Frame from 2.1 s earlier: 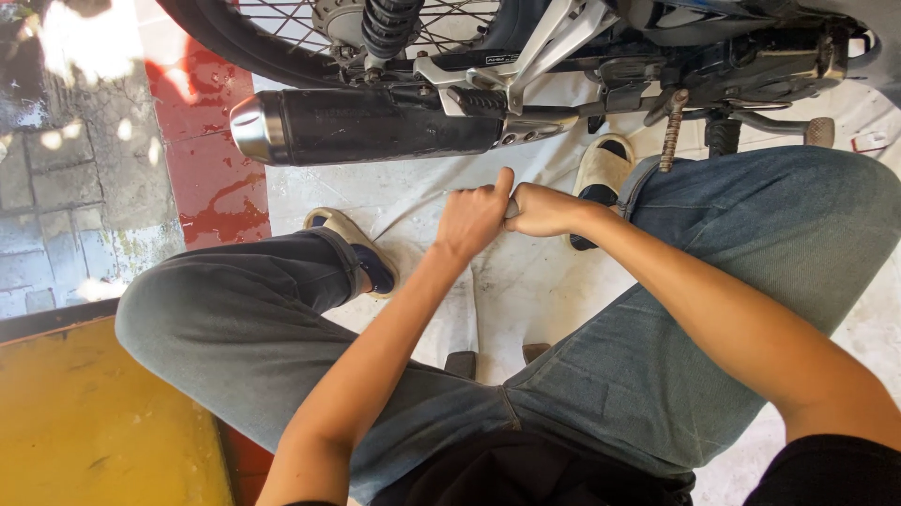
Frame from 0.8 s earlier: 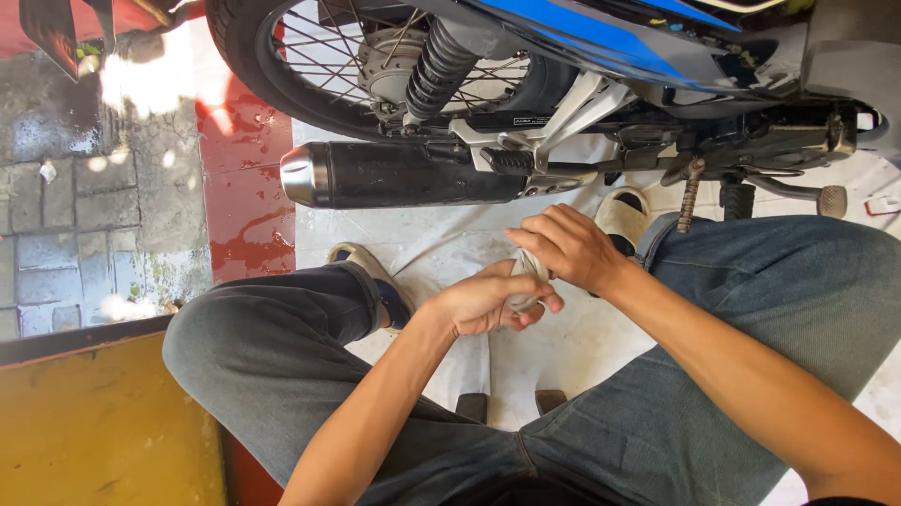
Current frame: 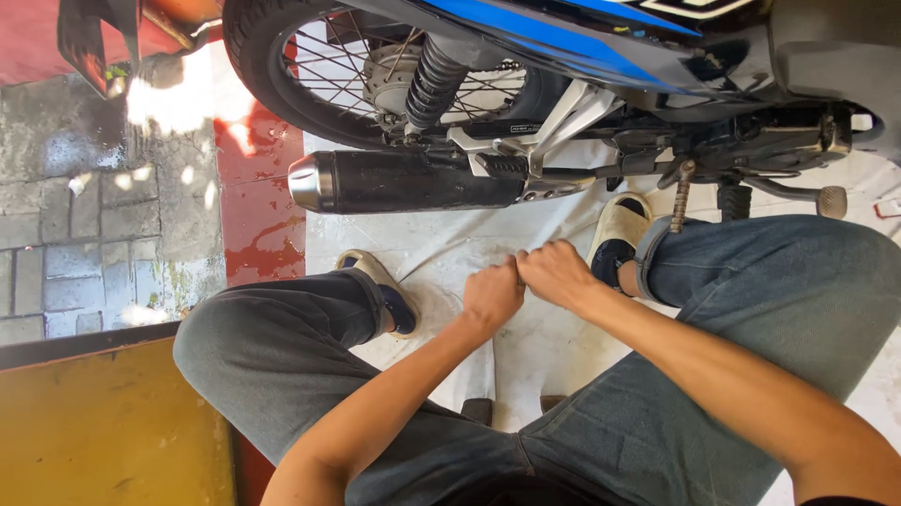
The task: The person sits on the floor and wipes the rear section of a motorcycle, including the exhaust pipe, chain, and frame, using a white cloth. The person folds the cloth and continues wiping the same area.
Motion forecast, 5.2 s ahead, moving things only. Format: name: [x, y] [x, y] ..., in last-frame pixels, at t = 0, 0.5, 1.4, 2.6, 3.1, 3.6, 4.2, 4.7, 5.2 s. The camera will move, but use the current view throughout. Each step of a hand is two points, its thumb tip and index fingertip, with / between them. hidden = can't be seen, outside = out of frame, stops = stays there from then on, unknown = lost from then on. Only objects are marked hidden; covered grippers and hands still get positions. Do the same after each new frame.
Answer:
white cloth: [520, 267] [525, 273] [521, 258] [530, 290] [529, 279] [537, 268] [527, 272] [522, 263] [520, 233]
left hand: [520, 282]/[508, 268] [512, 273]/[513, 266] [515, 248]/[532, 263] [557, 291]/[545, 311] [537, 287]/[520, 293] [530, 276]/[525, 263] [516, 271]/[513, 267] [515, 271]/[504, 257] [509, 249]/[503, 231]
right hand: [530, 267]/[532, 267] [520, 285]/[536, 295] [509, 229]/[525, 232] [496, 264]/[518, 260] [538, 265]/[535, 266] [548, 267]/[554, 270] [525, 289]/[542, 293] [521, 285]/[527, 291] [538, 246]/[519, 220]

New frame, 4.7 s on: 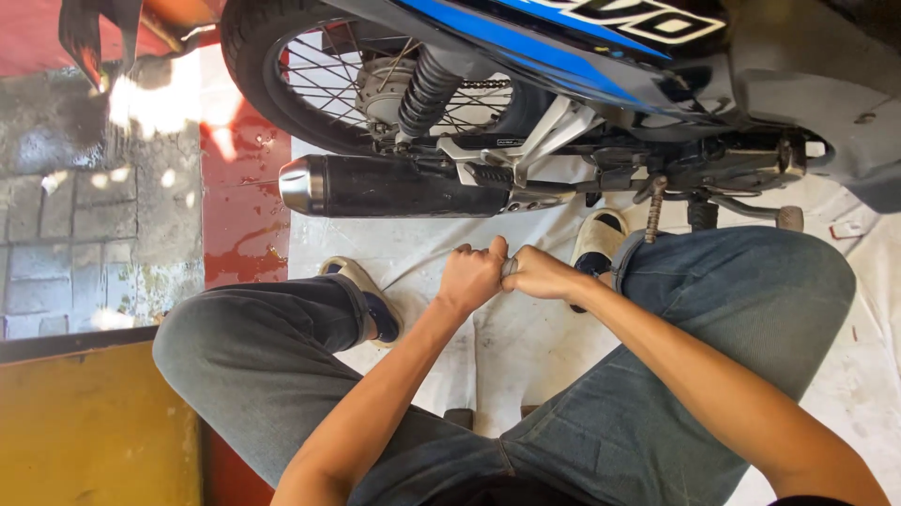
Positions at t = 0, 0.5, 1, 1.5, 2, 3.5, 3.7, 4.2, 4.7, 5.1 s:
white cloth: [510, 266] [509, 234] [505, 195] [498, 182] [526, 202] [497, 218] [512, 198] [500, 204] [489, 209] [523, 184]
left hand: [503, 274]/[492, 259] [498, 250]/[492, 232] [513, 219]/[491, 193] [516, 204]/[489, 180] [516, 207]/[508, 177] [409, 155]/[466, 177] [481, 195]/[461, 165] [494, 193]/[465, 158] [467, 185]/[471, 197] [519, 213]/[490, 209]
right hand: [509, 287]/[514, 293] [526, 246]/[508, 222] [534, 204]/[532, 160] [539, 173]/[520, 164] [560, 191]/[544, 163] [538, 199]/[525, 175] [562, 177]/[541, 159] [489, 226]/[493, 184] [531, 197]/[509, 210] [529, 191]/[517, 203]

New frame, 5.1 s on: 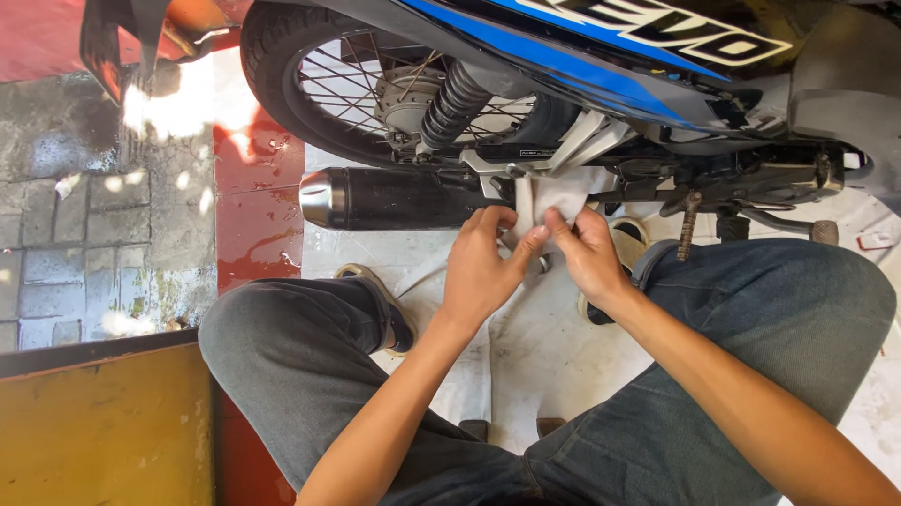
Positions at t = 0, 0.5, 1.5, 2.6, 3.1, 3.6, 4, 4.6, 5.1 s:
white cloth: [549, 201] [511, 223] [590, 198] [530, 214] [620, 211] [528, 238] [623, 209] [614, 210] [547, 203]
black ribbed folding footpeg: [520, 190] [520, 190] [520, 190] [520, 190] [520, 190] [520, 190] [549, 217] [540, 225] [525, 189]
left hand: [547, 232]/[515, 226] [458, 196]/[473, 202] [493, 211]/[485, 177] [487, 209]/[489, 176] [482, 214]/[485, 180] [483, 212]/[481, 172] [545, 276]/[555, 247] [522, 233]/[537, 248] [470, 188]/[496, 198]
right hand: [553, 207]/[540, 218] [557, 208]/[540, 210] [579, 208]/[611, 178] [527, 227]/[527, 200] [617, 206]/[629, 195] [552, 226]/[535, 213] [641, 195]/[652, 182] [621, 203]/[630, 192] [537, 211]/[535, 197]

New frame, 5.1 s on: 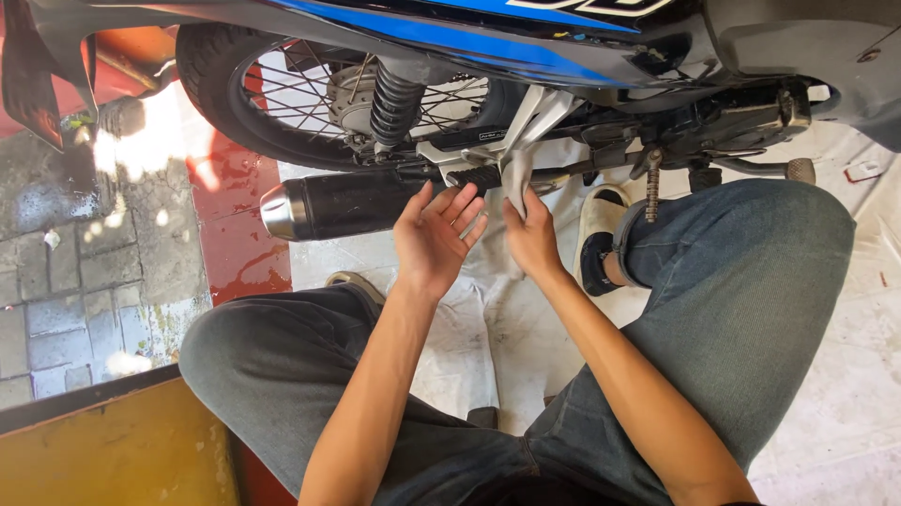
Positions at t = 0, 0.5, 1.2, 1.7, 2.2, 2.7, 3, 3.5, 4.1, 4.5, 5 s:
white cloth: [515, 190] [510, 199] [527, 159] [510, 184] [494, 188] [550, 198] [513, 192] [544, 206] [529, 185] [506, 211] [500, 215]
black ribbed folding footpeg: [479, 179] [478, 178] [478, 178] [478, 178] [478, 178] [478, 178] [478, 178] [483, 186] [497, 208] [489, 223] hidden
left hand: [429, 184]/[458, 190] [442, 185]/[469, 185] [442, 199]/[452, 188] [442, 199]/[447, 188] [446, 199]/[441, 178] [480, 219]/[456, 167] [480, 223]/[458, 167] [467, 230]/[464, 183] [504, 264]/[500, 236] [485, 242]/[478, 234] [489, 247]/[475, 227]
right hand: [505, 199]/[502, 185] [506, 204]/[510, 186] [520, 177]/[522, 155] [506, 204]/[499, 204] [486, 211]/[481, 208] [553, 187]/[554, 180] [497, 210]/[497, 212] [547, 202]/[570, 186] [514, 191]/[503, 200] [499, 236]/[493, 254] [496, 224]/[485, 245]

